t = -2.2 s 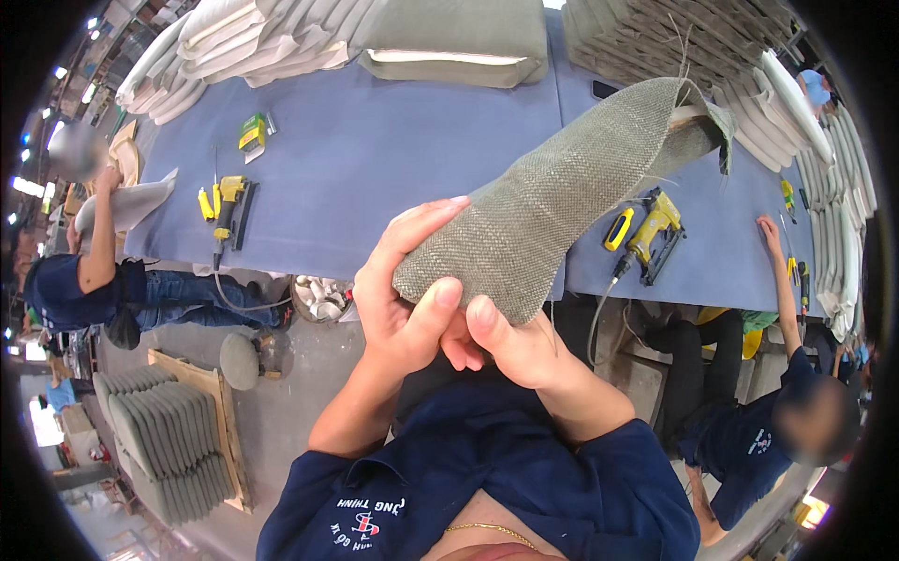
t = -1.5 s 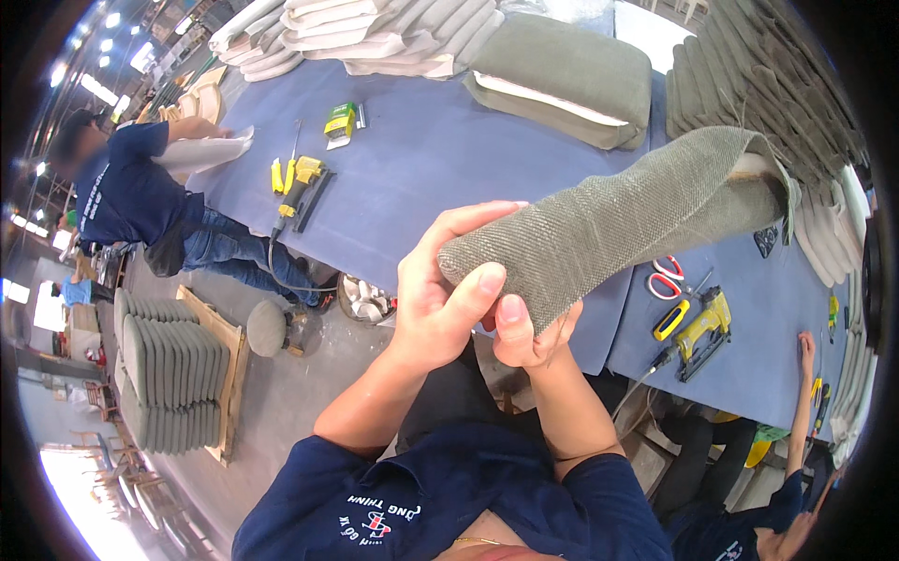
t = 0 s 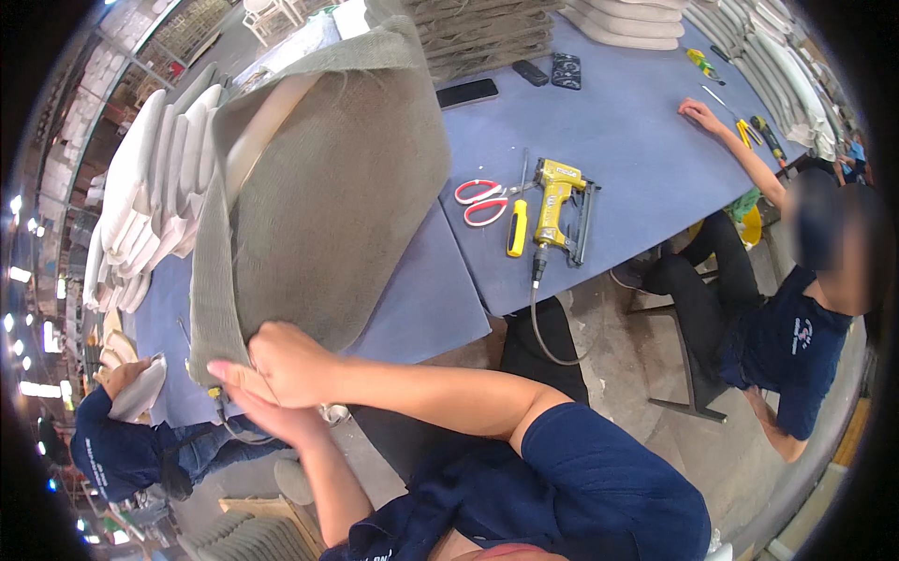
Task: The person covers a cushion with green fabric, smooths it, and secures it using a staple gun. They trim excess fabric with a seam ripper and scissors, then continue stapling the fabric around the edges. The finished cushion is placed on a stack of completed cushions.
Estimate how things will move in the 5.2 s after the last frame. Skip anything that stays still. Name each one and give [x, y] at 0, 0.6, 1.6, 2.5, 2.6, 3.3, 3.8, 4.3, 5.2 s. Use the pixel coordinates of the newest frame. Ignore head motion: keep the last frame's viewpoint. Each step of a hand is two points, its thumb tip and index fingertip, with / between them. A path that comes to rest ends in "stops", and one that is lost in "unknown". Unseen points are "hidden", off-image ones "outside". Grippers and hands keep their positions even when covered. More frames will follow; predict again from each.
green fabric-covered cushion: [326, 196] [286, 202] [266, 237] [288, 223] [294, 216] [287, 219] [284, 219] stops
yellow and blue screwdriver: [518, 217] [517, 211] [475, 395] [78, 314] [130, 293] [96, 351] [135, 365] [129, 392] [114, 390]
left hand: [250, 381]/[255, 349] [512, 229]/[504, 198] [486, 395]/[486, 366] [88, 307]/[99, 306] [141, 286]/[154, 300] [117, 335]/[125, 334] [139, 344]/[149, 337] [124, 377]/[139, 373] [124, 363]/[130, 354]
right hand: [221, 371]/[281, 387] [200, 340]/[258, 377] [205, 319]/[261, 357] [193, 321]/[247, 359] [198, 314]/[250, 354] [200, 319]/[254, 360] [207, 314]/[259, 358] stops

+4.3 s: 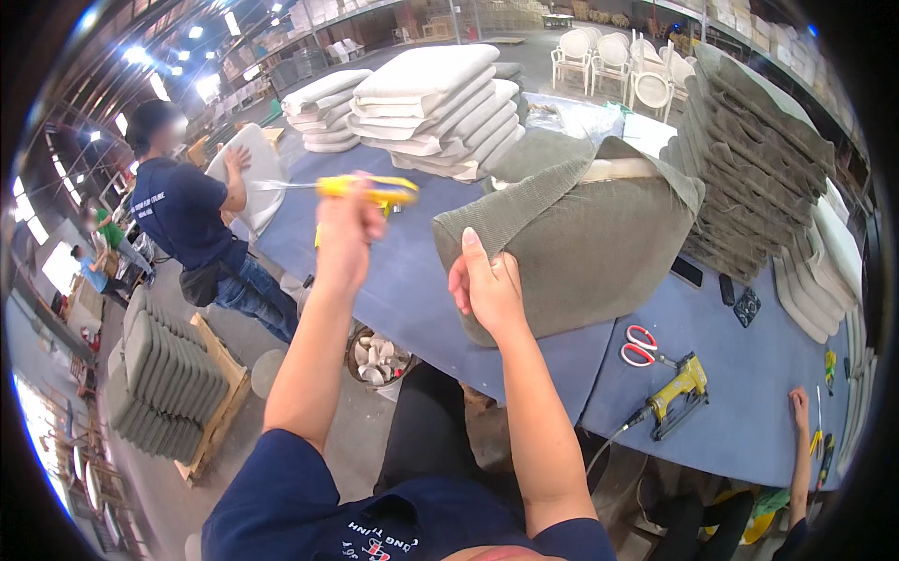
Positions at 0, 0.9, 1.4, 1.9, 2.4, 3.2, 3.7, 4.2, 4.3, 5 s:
yellow and blue screwdriver: [344, 187] [367, 172] [407, 115] [418, 155] [420, 441] [635, 370] stops
left hand: [354, 175]/[366, 188] [415, 175]/[412, 175] [431, 125]/[418, 146] [442, 172]/[427, 198] [421, 449]/[406, 447] [566, 432]/[568, 420] [451, 218]/[447, 200] [489, 237]/[498, 230] [490, 236]/[496, 229] [471, 235]/[476, 224]
right hand: [471, 229]/[458, 289] [471, 229]/[458, 289] [472, 224]/[460, 285] [466, 232]/[455, 294] [459, 222]/[443, 283] [467, 231]/[452, 291] [473, 224]/[458, 282] [485, 255]/[470, 307] [486, 254]/[471, 305] [488, 285]/[466, 308]

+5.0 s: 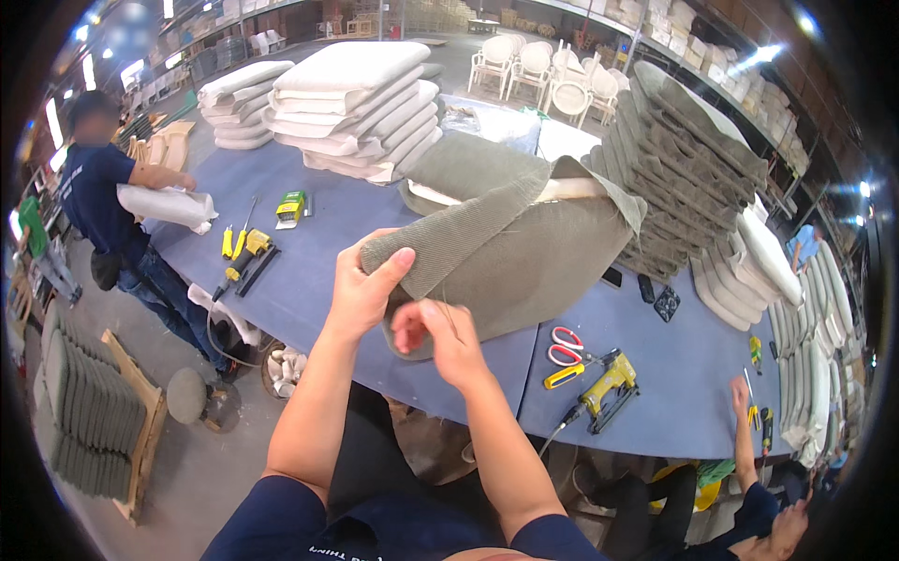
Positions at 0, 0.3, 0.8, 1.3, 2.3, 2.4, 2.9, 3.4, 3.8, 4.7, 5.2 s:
green fabric-covered cushion: [513, 252] [487, 254] [464, 258] [480, 268] [518, 271] [518, 271] [519, 267] [506, 308] [500, 312] [498, 332] [498, 335]
yellow pneumatic staple gun: [610, 388] [610, 388] [615, 380] [564, 378] [442, 357] [442, 361] [445, 358] [474, 410] [450, 412] [449, 429] [448, 432]
left hand: [408, 247]/[412, 234] [418, 235]/[423, 226] [417, 244]/[424, 229] [420, 244]/[426, 231] [427, 281]/[434, 255] [427, 281]/[434, 255] [411, 285]/[433, 254] [422, 340]/[441, 303] [407, 337]/[429, 302] [436, 349]/[440, 308] [431, 349]/[436, 318]
right hand: [426, 300]/[400, 325] [600, 364]/[600, 356] [605, 380]/[629, 368] [557, 374]/[564, 357] [420, 364]/[428, 346] [420, 364]/[429, 346] [413, 364]/[421, 347] [426, 409]/[435, 394] [410, 410]/[413, 394] [404, 426]/[422, 400] [401, 433]/[422, 407]

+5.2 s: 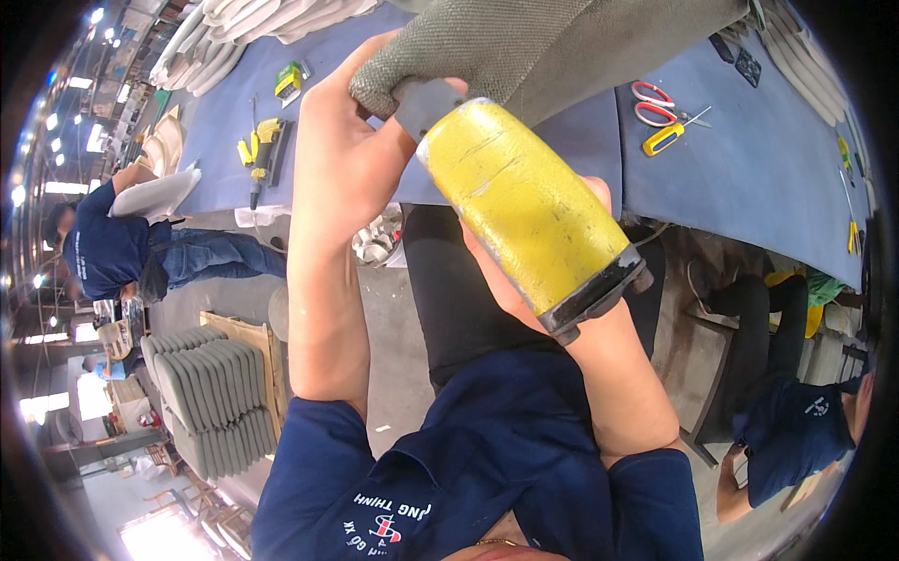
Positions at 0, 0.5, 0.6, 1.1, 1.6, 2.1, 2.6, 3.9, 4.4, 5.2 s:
green fabric-covered cushion: [548, 45] [527, 23] [508, 7] [506, 8] [521, 9] [571, 178] [528, 145] [520, 152] [519, 153] [530, 153]
yellow pneumatic staple gun: [523, 210] [477, 78] [549, 66] [738, 159] [728, 162] [731, 169] stops
left hand: [453, 94]/[444, 54] [390, 30]/[394, 11] [379, 8]/outside outside [446, 95]/[400, 40] [403, 174]/[417, 139] [405, 184]/[409, 150] [530, 254]/[539, 281] [532, 239]/[534, 256] [521, 239]/[522, 267]
right hand: [456, 237]/[475, 186] [436, 148]/[444, 95] [495, 122]/[506, 82] [733, 173]/[745, 147] [715, 169]/[733, 143] [713, 173]/[703, 150] [650, 140]/[648, 125] [665, 145]/[660, 134] [665, 146]/[658, 135] [575, 259]/[568, 248]

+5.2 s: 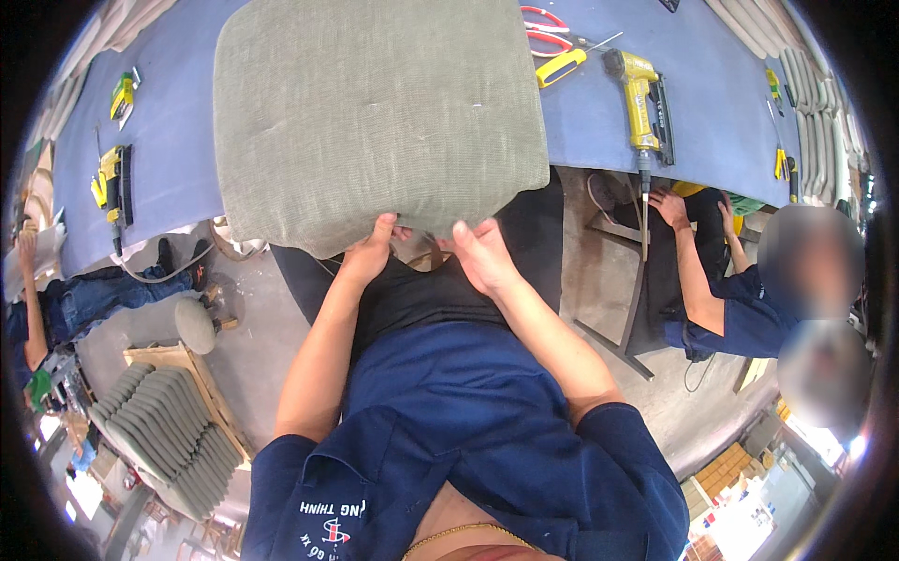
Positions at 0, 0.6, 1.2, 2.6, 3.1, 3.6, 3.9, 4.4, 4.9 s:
green fabric-covered cushion: [379, 112] [359, 112] [354, 115] [376, 102] [355, 93] [368, 89] [370, 103] stops
yellow and blue screwdriver: [570, 62] [570, 62] [570, 62] [570, 62] [571, 52] [597, 86] [601, 84] [397, 259] [301, 241]
left hand: [389, 209]/[398, 234] [401, 204]/[413, 224] [395, 216]/[405, 221] [463, 313]/[463, 297] [562, 75]/[553, 47] [573, 102]/[558, 85] [599, 112]/[587, 69] [428, 287]/[427, 264] [326, 260]/[318, 269]
right hand: [452, 226]/[444, 211] [447, 218]/[445, 202] [431, 209]/[433, 204] [395, 226]/[389, 200] [403, 210]/[404, 181] [420, 218]/[419, 192] [475, 233]/[468, 221] [552, 188]/[547, 177] [529, 127]/[536, 101]

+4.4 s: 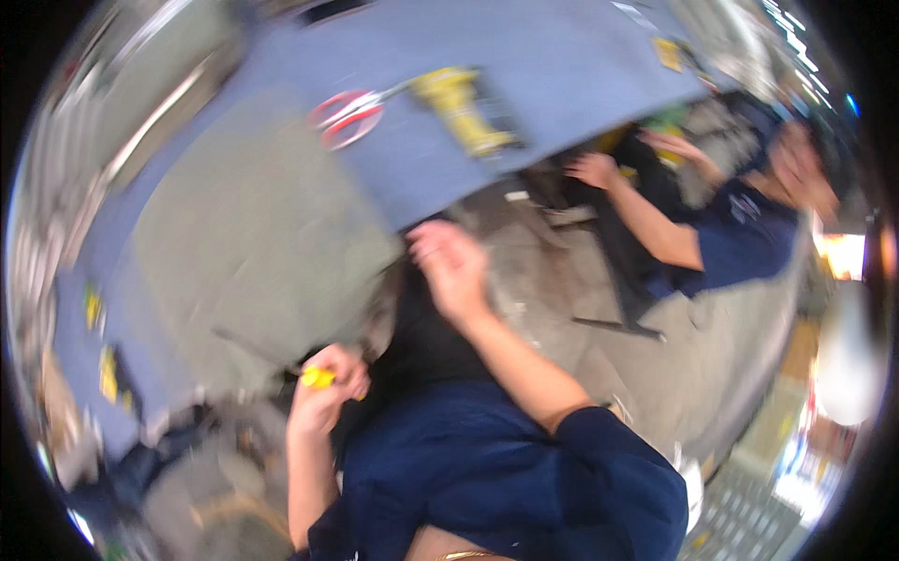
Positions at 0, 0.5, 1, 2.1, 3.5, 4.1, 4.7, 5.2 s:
yellow and blue screwdriver: [309, 374] [252, 382] [282, 353] [271, 363] [313, 363] [314, 365] [326, 363] [336, 350]
left hand: [345, 385]/[341, 365] [276, 389]/[276, 397] [296, 382]/[269, 348] [280, 393]/[260, 359] [309, 383]/[314, 360] [302, 384]/[323, 362] [307, 380]/[334, 371] [326, 357]/[351, 359]
right hand: [423, 245]/[416, 238] [364, 213]/[363, 184] [355, 198]/[352, 179] [365, 200]/[353, 183] [373, 198]/[356, 179] [372, 200]/[354, 180] [376, 200]/[356, 180] [385, 188]/[367, 171]

